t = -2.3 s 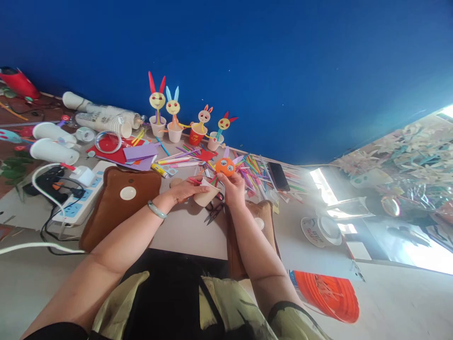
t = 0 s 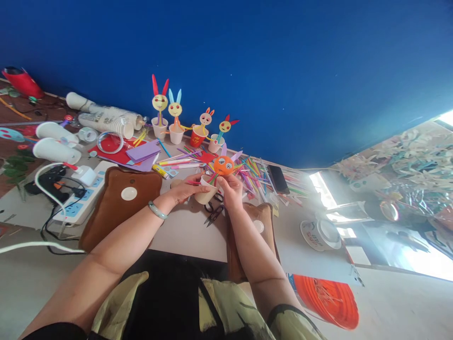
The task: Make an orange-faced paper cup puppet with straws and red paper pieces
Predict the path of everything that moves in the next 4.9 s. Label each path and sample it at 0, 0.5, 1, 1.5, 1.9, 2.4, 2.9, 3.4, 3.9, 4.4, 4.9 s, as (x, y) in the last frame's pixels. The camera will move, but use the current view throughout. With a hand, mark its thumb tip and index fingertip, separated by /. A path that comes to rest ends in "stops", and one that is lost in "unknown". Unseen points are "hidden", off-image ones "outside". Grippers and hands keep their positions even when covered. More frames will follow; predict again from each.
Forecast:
orange-faced paper cup puppet: (213, 179) (214, 180) (206, 168) (205, 167) (205, 167) (204, 166) (201, 163) (201, 163) (179, 146) (177, 142) (166, 135)
left hand: (212, 188)/(213, 179) (211, 188)/(214, 178) (206, 179)/(210, 169) (204, 178)/(209, 170) (203, 177)/(208, 170) (203, 176)/(208, 169) (201, 172)/(206, 167) (199, 172)/(204, 167) (181, 153)/(175, 152) (174, 147)/(173, 152) (164, 143)/(165, 147)
right hand: (217, 177)/(215, 175) (217, 175)/(215, 174) (215, 175)/(212, 170) (212, 177)/(211, 175) (212, 177)/(211, 175) (213, 177)/(212, 173) (215, 175)/(213, 173) (215, 175)/(213, 176) (224, 172)/(225, 170) (201, 189)/(200, 188) (188, 208)/(185, 208)

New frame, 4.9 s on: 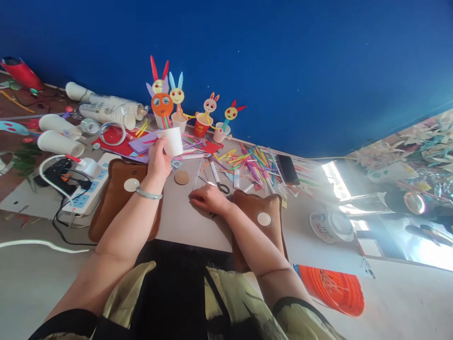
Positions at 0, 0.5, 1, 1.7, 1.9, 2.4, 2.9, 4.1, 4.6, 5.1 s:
orange-faced paper cup puppet: (167, 124) (178, 130) (143, 121) (125, 118) (127, 119) (139, 117) (163, 125) (175, 133) (177, 137) (188, 143)
red paper piece: (211, 147) (211, 147) (211, 147) (211, 147) (211, 147) (211, 147) (211, 147) (213, 150) (214, 159) (214, 174)
light blue paper scrap: (176, 163) (176, 163) (176, 163) (176, 167) (176, 168) (176, 171) (180, 183) (180, 188) stops
brown cardboard disc: (181, 178) (181, 178) (181, 178) (181, 178) (181, 178) (184, 184) (180, 192) stops
left hand: (166, 133)/(168, 137) (178, 137)/(178, 141) (149, 131)/(144, 131) (135, 129)/(131, 128) (134, 128)/(132, 128) (146, 128)/(142, 130) (167, 132)/(162, 135) (177, 140)/(169, 140) (179, 143)/(171, 142) (187, 154)/(177, 142)
right hand: (192, 200)/(190, 200) (192, 195)/(190, 194) (189, 190)/(188, 186) (180, 167)/(180, 169) (184, 170)/(183, 173) (189, 175)/(188, 178) (189, 193)/(189, 192) (215, 155)/(212, 148) (221, 160)/(221, 158) (221, 174)/(224, 171)

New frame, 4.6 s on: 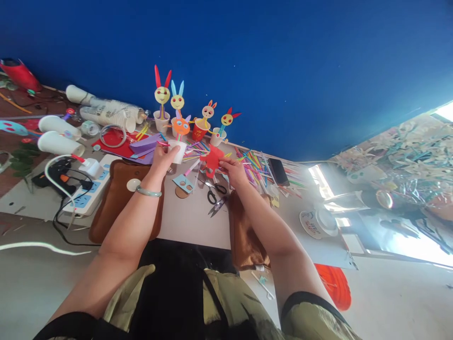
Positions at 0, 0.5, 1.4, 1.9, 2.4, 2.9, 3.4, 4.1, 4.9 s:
orange-faced paper cup puppet: (178, 140) (188, 146) (187, 151) stops
red paper piece: (212, 161) (213, 175) (214, 178) (215, 177) (216, 173) (204, 160) (205, 158) (198, 149) (215, 166)
black-handled scissors: (214, 189) (214, 189) (214, 189) (214, 189) (214, 189) (214, 189) (216, 191) (216, 185) (222, 172)
left hand: (180, 145)/(172, 144) (186, 156)/(177, 145) (185, 155)/(170, 145) (181, 154)/(161, 135) (214, 175)/(209, 173) (204, 166)/(202, 169) (203, 166)/(200, 171) (201, 156)/(197, 162) (215, 171)/(218, 174)
right hand: (219, 162)/(218, 160) (220, 174)/(222, 172) (219, 178)/(222, 177) (222, 177)/(224, 176) (221, 173)/(223, 172) (224, 186)/(223, 187) (216, 190)/(218, 190) (224, 188)/(222, 184) (214, 184)/(217, 181)

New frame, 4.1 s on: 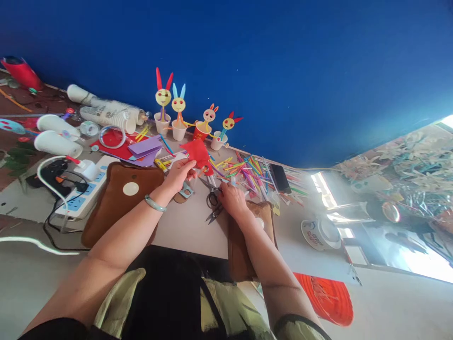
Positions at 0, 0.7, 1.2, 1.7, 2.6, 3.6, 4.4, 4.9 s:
red paper piece: (197, 153) (213, 172) (204, 161) (217, 178) (209, 159) (213, 164) stops
black-handled scissors: (213, 194) (214, 189) (233, 180) (234, 182) (225, 184) (214, 186) stops
left hand: (200, 161)/(196, 166) (214, 176)/(217, 179) (206, 166)/(208, 168) (215, 181)/(213, 184) (206, 166)/(202, 169) (208, 170)/(203, 172) (210, 173)/(209, 175) (211, 172)/(209, 174)
right hand: (223, 193)/(221, 189) (213, 189)/(216, 186) (223, 180)/(226, 183) (221, 184)/(228, 183) (215, 188)/(219, 187) (206, 195)/(213, 194) stops

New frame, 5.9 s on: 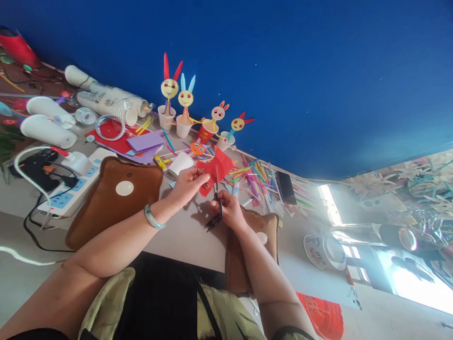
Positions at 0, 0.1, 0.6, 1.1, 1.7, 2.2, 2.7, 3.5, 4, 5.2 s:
red paper piece: (216, 169) (216, 170) (216, 170) (216, 174) (216, 175) (214, 176) (210, 178) (208, 178) (208, 176) (205, 174)
small red paper offcut: hidden hidden hidden hidden hidden hidden (227, 175) (226, 177) (224, 180) (193, 194)
left hand: (213, 174)/(207, 179) (212, 174)/(206, 179) (211, 174)/(205, 180) (213, 178)/(208, 183) (215, 180)/(210, 184) (213, 180)/(209, 184) (211, 182)/(208, 185) (209, 183)/(207, 186) (207, 181)/(206, 183) (204, 179)/(201, 182)

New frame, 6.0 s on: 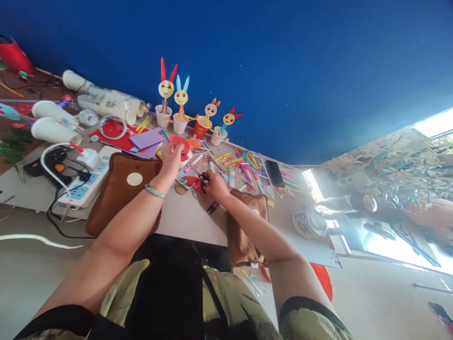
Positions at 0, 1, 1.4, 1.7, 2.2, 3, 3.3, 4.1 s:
red paper piece: (180, 144) (180, 144) (179, 143) (181, 144) (207, 168) (212, 171) (210, 169) (204, 156)
black-handled scissors: (203, 179) (217, 206) (215, 191) (224, 180) (225, 174) (229, 174) (229, 174) (211, 180)
small black thread snips: (212, 208) (208, 214) (205, 192) (208, 193) (208, 193) (208, 193) (208, 193) hidden
small red paper offcut: (193, 182) (209, 193) (210, 195) (212, 192) (212, 192) (212, 192) (212, 192) hidden
left hand: (183, 144)/(181, 148) (182, 144)/(180, 148) (181, 144)/(181, 147) (184, 145)/(183, 149) (213, 171)/(208, 172) (211, 160)/(209, 162) (220, 173)/(218, 171) (210, 158)/(206, 160)
right hand: (201, 184)/(202, 179) (224, 209)/(217, 204) (219, 198)/(215, 191) (213, 185)/(221, 181) (213, 173)/(220, 172) (220, 173)/(225, 173) (221, 172)/(225, 173) (200, 185)/(206, 187)

